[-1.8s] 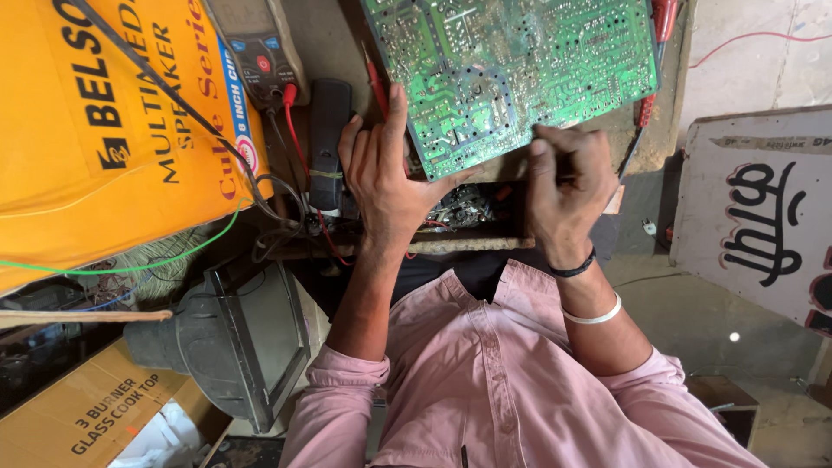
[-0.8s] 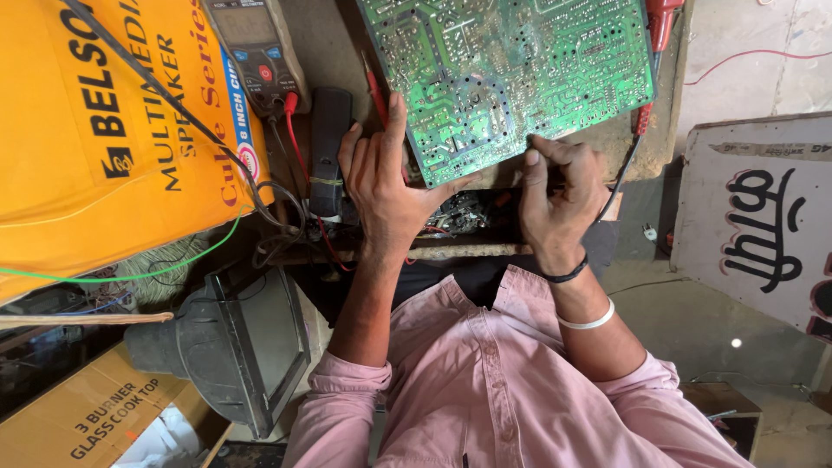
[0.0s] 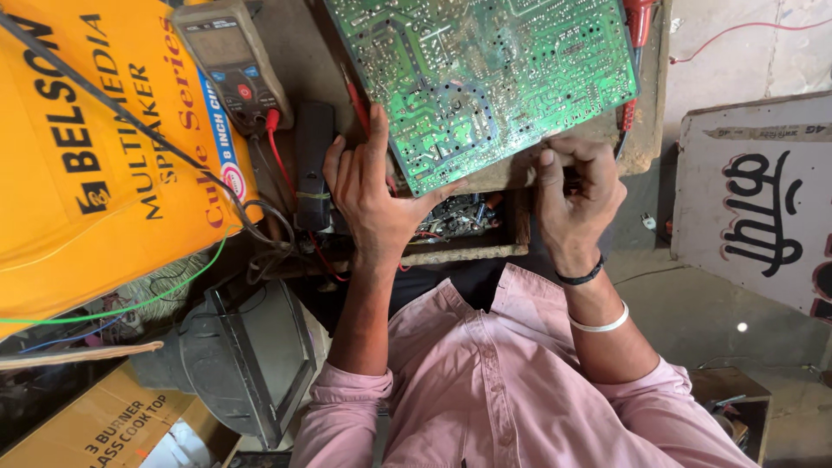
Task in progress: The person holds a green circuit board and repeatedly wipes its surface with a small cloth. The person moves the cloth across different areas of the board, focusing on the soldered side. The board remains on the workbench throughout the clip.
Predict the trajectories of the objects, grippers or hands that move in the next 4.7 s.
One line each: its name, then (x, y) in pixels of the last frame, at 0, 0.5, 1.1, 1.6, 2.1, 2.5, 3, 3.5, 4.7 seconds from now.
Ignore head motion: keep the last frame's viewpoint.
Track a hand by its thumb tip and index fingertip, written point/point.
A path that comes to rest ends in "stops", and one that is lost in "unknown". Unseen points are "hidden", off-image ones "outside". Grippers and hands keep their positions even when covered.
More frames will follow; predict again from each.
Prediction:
small flat metal scraper with a red side: (572, 181) (564, 180) (556, 183) (554, 180) (563, 178) (557, 179) (567, 177) (579, 176) (557, 183)
right hand: (548, 146)/(558, 144) (544, 148)/(549, 149) (538, 141)/(540, 145) (534, 149)/(537, 150) (546, 143)/(546, 148) (540, 145)/(542, 146) (548, 142)/(550, 141) (561, 139)/(564, 139) (539, 150)/(547, 154)

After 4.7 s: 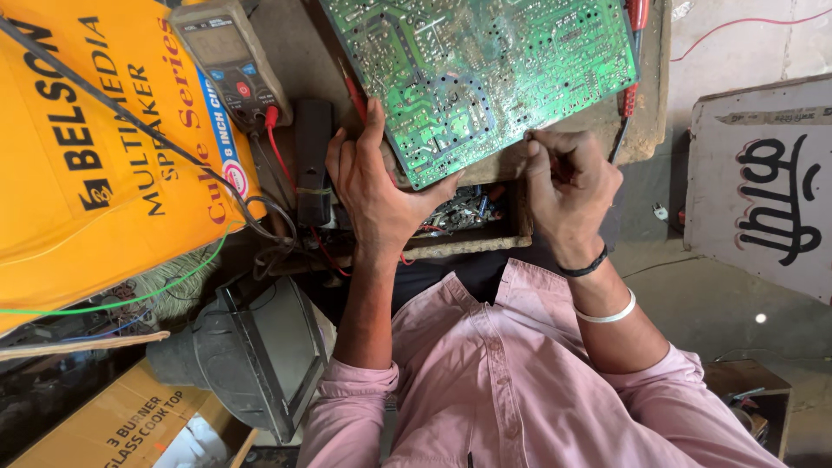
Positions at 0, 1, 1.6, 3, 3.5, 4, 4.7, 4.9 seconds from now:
right hand: (540, 140)/(548, 143) (552, 133)/(558, 132) (535, 131)/(538, 127) (528, 131)/(530, 131) (517, 134)/(522, 130) (525, 134)/(528, 132) stops

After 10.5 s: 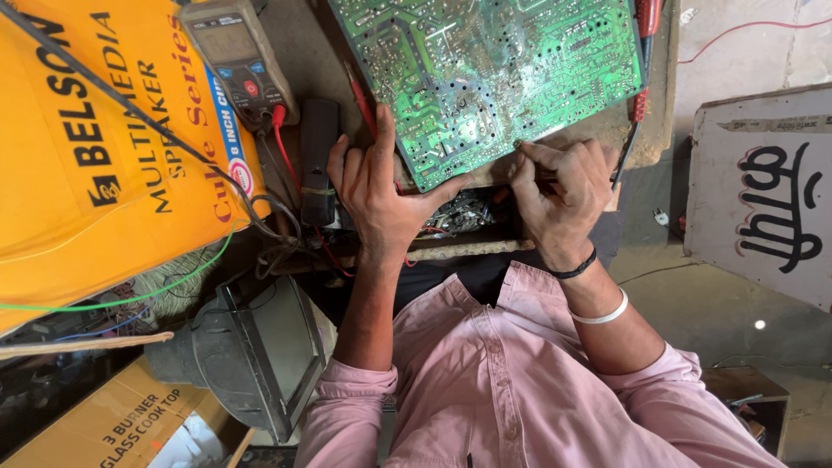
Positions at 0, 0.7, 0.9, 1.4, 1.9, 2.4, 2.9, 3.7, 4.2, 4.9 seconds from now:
small flat metal scraper with a red side: (546, 179) (547, 178) (557, 175) (572, 175) (578, 163) (554, 159) (548, 156) (535, 169) (552, 158) (553, 158)
right hand: (524, 155)/(527, 148) (525, 155)/(525, 146) (536, 153)/(542, 143) (549, 183)/(563, 142) (554, 144)/(553, 139) (534, 145)/(542, 132) (528, 144)/(536, 134) (515, 153)/(523, 141) (528, 138)/(535, 138) (532, 143)/(540, 138)

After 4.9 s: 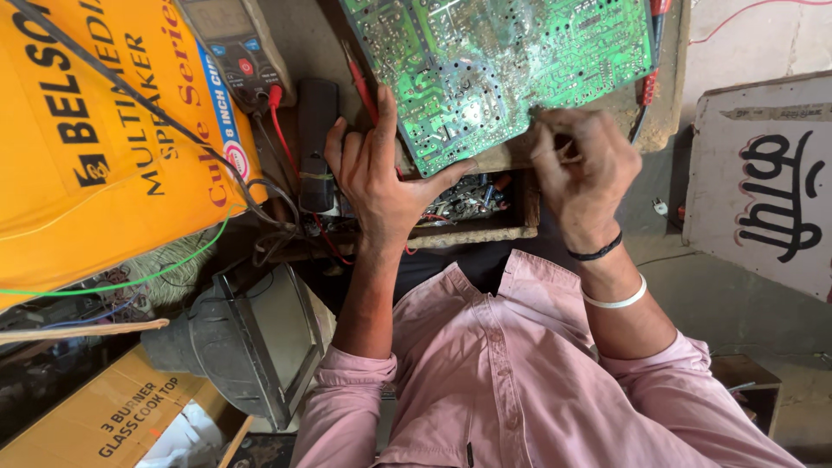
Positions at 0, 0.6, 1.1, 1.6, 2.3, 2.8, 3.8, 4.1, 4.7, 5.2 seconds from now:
small flat metal scraper with a red side: (563, 142) (551, 154) (560, 147) (566, 144) (560, 149) (546, 159) (524, 168) (544, 169) (604, 148) (593, 139)
right hand: (541, 126)/(550, 120) (528, 137)/(537, 129) (535, 127)/(543, 120) (540, 128)/(551, 122) (536, 131)/(547, 126) (521, 145)/(534, 138) (502, 167)/(511, 150) (524, 166)/(548, 121) (571, 146)/(580, 139) (570, 144)/(570, 132)

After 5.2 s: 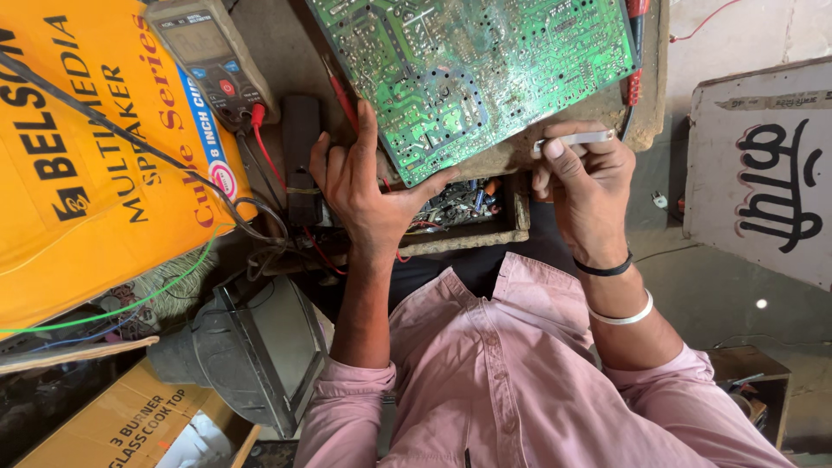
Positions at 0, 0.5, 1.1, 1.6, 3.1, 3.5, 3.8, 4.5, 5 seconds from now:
small flat metal scraper with a red side: (575, 139) (556, 140) (545, 134) (545, 133) (477, 58) (483, 69) (488, 76) (507, 165) hidden
right hand: (551, 145)/(551, 134) (528, 131)/(538, 122) (522, 124)/(539, 127) (521, 126)/(535, 129) (466, 64)/(456, 59) (477, 73)/(470, 70) (472, 83)/(468, 78) (501, 182)/(512, 183) (536, 210)/(533, 202)

